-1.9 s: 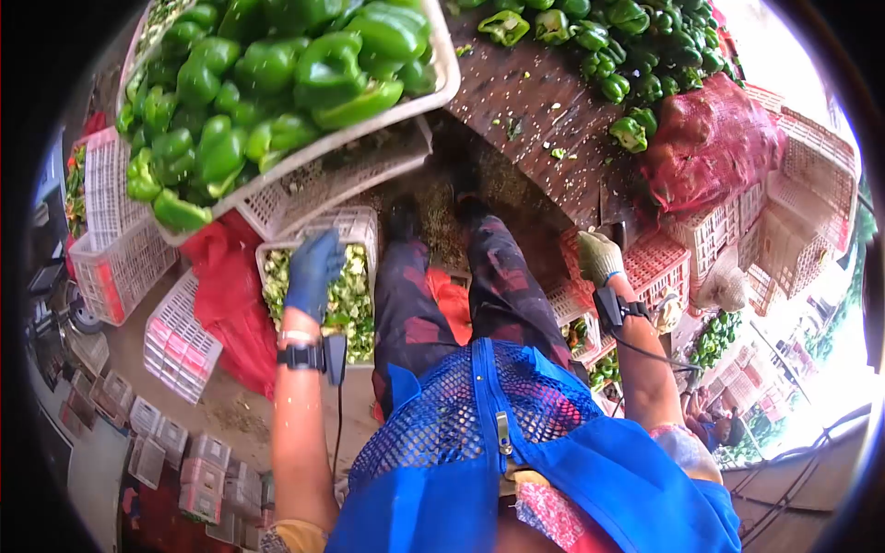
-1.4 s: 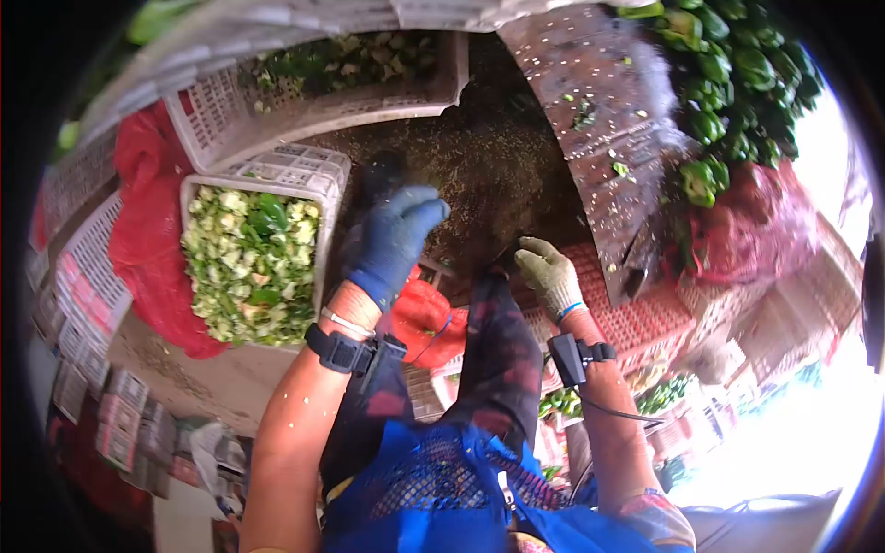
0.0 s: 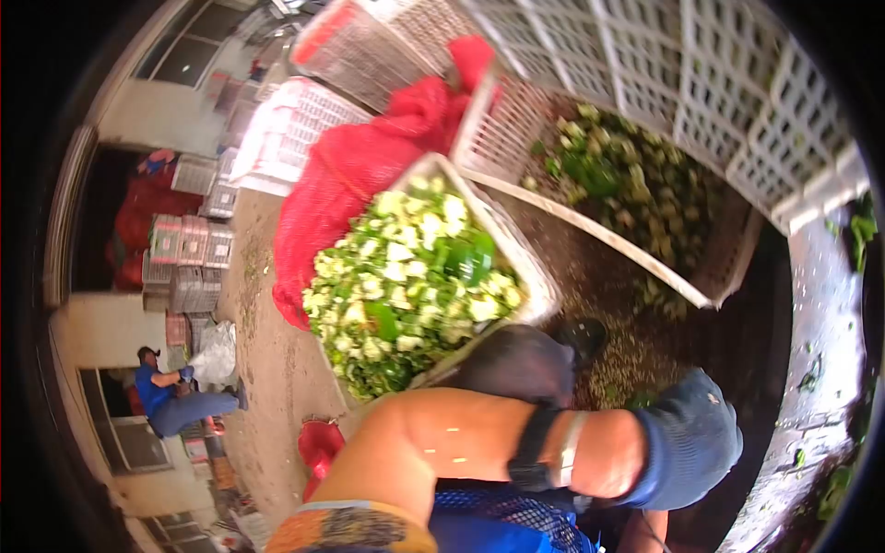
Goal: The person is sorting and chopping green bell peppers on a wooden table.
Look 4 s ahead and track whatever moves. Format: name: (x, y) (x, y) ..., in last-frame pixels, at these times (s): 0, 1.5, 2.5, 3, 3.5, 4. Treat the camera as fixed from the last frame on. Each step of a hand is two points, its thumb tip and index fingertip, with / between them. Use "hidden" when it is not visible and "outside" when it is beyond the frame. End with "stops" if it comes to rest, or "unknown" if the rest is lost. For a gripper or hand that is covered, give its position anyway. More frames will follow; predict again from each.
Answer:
white plastic crate with red rim: (290, 134) (284, 137) (190, 194) (219, 349) outside outside
green bell pepper piece: hidden (635, 502) outside (378, 500) outside outside
left hand: (683, 478)/(698, 444) (277, 165)/(285, 158) (129, 363)/(117, 347) (102, 500)/(85, 490) unknown
right hand: (664, 435)/(662, 426) (626, 501)/(646, 490) outside (380, 501)/(373, 473) outside outside

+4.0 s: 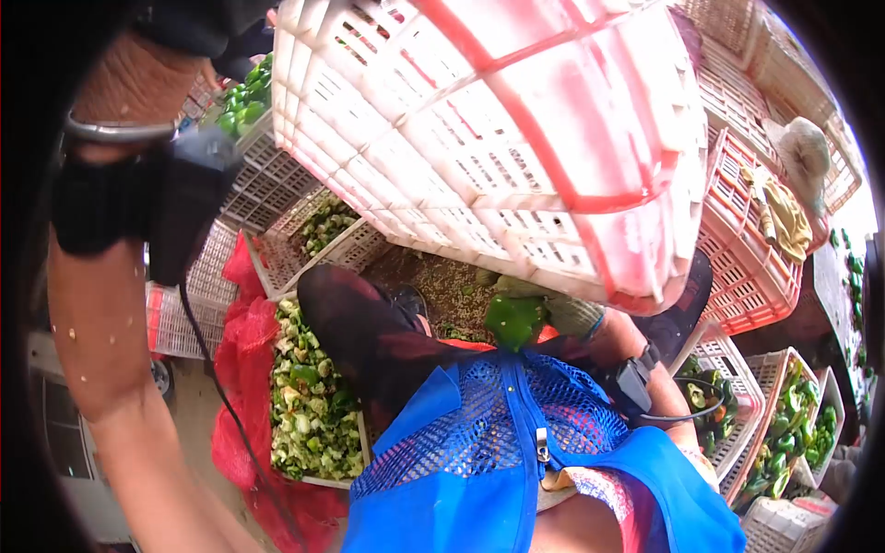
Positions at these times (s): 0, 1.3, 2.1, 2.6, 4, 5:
white plastic crate with red rim: (498, 145) (516, 241) (546, 268) (477, 206) (517, 247) (494, 233)
green bell pepper piece: (514, 319) (493, 389) (460, 409) hidden hidden (478, 207)
left hand: (156, 240)/(153, 187) (639, 93)/(650, 80) (631, 137)/(628, 120) (635, 160)/(627, 151) (497, 153)/(480, 155) (392, 215)/(385, 214)
right hand: (557, 336)/(547, 313) (463, 365)/(445, 374) (433, 362)/(424, 359) (467, 327)/(460, 333) (652, 207)/(652, 215) (598, 240)/(597, 239)

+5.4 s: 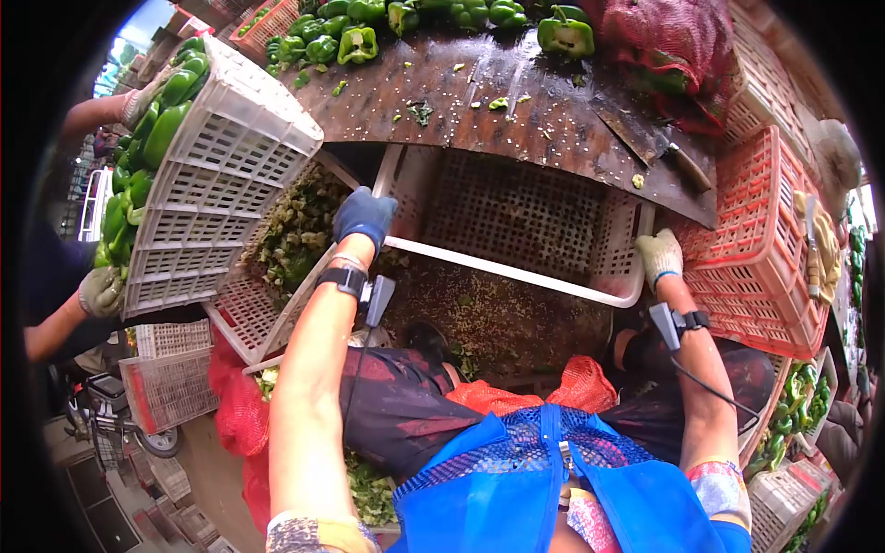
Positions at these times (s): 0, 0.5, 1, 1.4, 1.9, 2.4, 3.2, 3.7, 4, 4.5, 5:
white plastic crate with red rim: (512, 224) (519, 246) (504, 231) (497, 238) stops
cut green bell pepper: (566, 36) (566, 36) (566, 36) (566, 36) (566, 36) (566, 36) (536, 71) (506, 164) (521, 195) (539, 197) (530, 231)
left hand: (389, 201)/(371, 201) (478, 267)/(469, 248) (506, 298)/(507, 298) (513, 271)/(509, 262) (520, 195)/(514, 191) (452, 191)/(459, 171) (445, 110)/(416, 76) (485, 150)/(461, 85) (488, 183)/(493, 131) (499, 177)/(502, 163) (507, 205)/(497, 200)
right hand: (641, 242)/(653, 235) (497, 411)/(485, 390) (506, 419)/(491, 395) (505, 394)/(482, 377) (543, 129)/(547, 98) (492, 352)/(483, 316) (541, 55)/(538, 44) (504, 121)/(485, 112) (474, 167)/(476, 153) (493, 160)/(499, 144) (508, 176)/(504, 163)

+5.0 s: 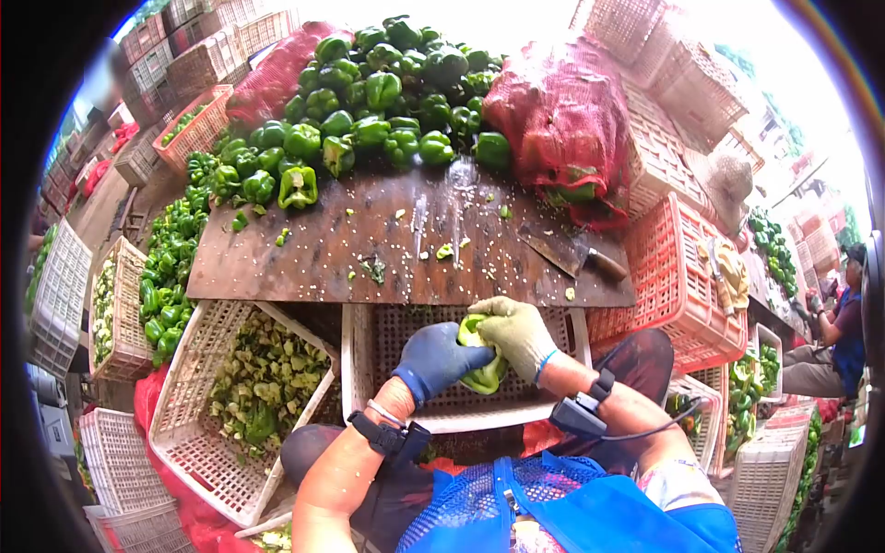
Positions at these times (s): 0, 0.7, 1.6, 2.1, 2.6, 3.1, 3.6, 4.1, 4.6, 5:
cut green bell pepper: (480, 354) (491, 344) (513, 356) stops
cut green bell pepper: (337, 155) (337, 155) (337, 155) (335, 159) (424, 305) (450, 333) (474, 350) (472, 354) hidden hidden
left hand: (488, 354)/(472, 348) (383, 262)/(393, 274) (304, 356)/(286, 333) (330, 293)/(316, 273) (412, 306)/(391, 272) (433, 328)/(421, 322) (460, 357)/(449, 338) (409, 306)/(395, 296) (268, 326)/(239, 307) (292, 294)/(274, 282)
right hand: (481, 327)/(471, 314) (489, 319)/(483, 302) (455, 334)/(444, 317) (338, 152)/(349, 129) (412, 303)/(384, 284) (447, 344)/(423, 312) (475, 356)/(448, 332) (479, 356)/(457, 323) (364, 232)/(370, 202) (302, 193)/(308, 186)

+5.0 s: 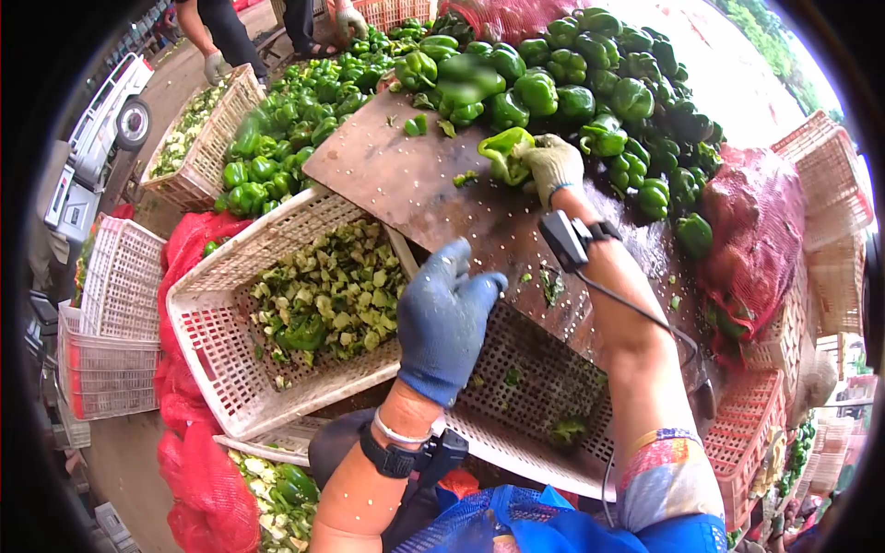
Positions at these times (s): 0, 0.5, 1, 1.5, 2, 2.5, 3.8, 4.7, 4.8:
cut green bell pepper: (507, 153) (604, 349) (576, 384) (520, 385) (511, 385) stops
split green bell pepper with stem: (603, 137) (603, 137) (603, 137) (603, 137) (603, 137) (603, 137) (617, 301) (599, 425) (595, 437)
round green bell pepper: (694, 235) (694, 235) (694, 235) (694, 235) (685, 226) (665, 289) stops
left hand: (483, 282)/(459, 247) (592, 384)/(594, 335) (584, 425)/(596, 401) (510, 342)/(522, 318) (547, 323)/(554, 290) (560, 339)/(569, 307) (617, 332)/(608, 331) (573, 458)/(575, 456) (574, 473)/(577, 470)
right hand: (518, 150)/(523, 145) (615, 399)/(592, 363) (572, 461)/(572, 434) (575, 445)/(575, 399) (691, 236)/(691, 216) (717, 353)/(732, 331) (676, 345)/(681, 301) (637, 435)/(622, 413) (655, 451)/(630, 409)

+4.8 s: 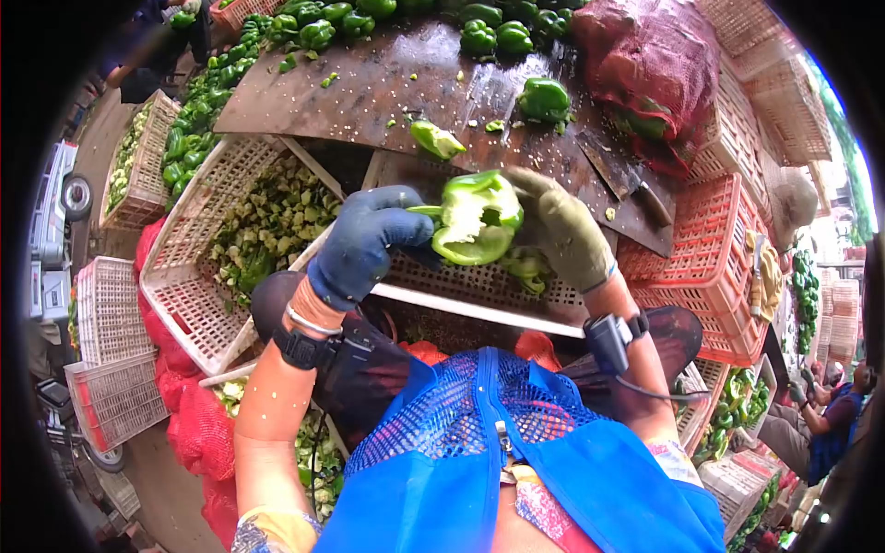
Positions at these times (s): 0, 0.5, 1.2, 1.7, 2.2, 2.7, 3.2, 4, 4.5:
split green bell pepper with stem: (477, 217) (483, 257) (517, 262) hidden hidden hidden hidden hidden hidden
round green bell pepper: (543, 100) (543, 100) (543, 100) (543, 100) (543, 100) (539, 103) (544, 129) stops
cleaver knife: (622, 177) (622, 177) (622, 177) (622, 177) (622, 177) (617, 180) (612, 182) (554, 138) (528, 41)
left hand: (425, 226)/(435, 228) (476, 267)/(445, 244) (337, 158)/(323, 107) (467, 165)/(461, 159) (482, 256)/(483, 223) (484, 203)/(484, 179) (489, 203)/(489, 181) (485, 205)/(487, 180) (468, 202)/(470, 179)
right hand: (537, 200)/(507, 181) (470, 218)/(463, 208) (465, 168)/(476, 142) (510, 129)/(501, 125) (474, 111)/(481, 61) (527, 98)/(544, 79) (642, 209)/(641, 186) (547, 169)/(549, 148) (530, 57)/(527, 49)

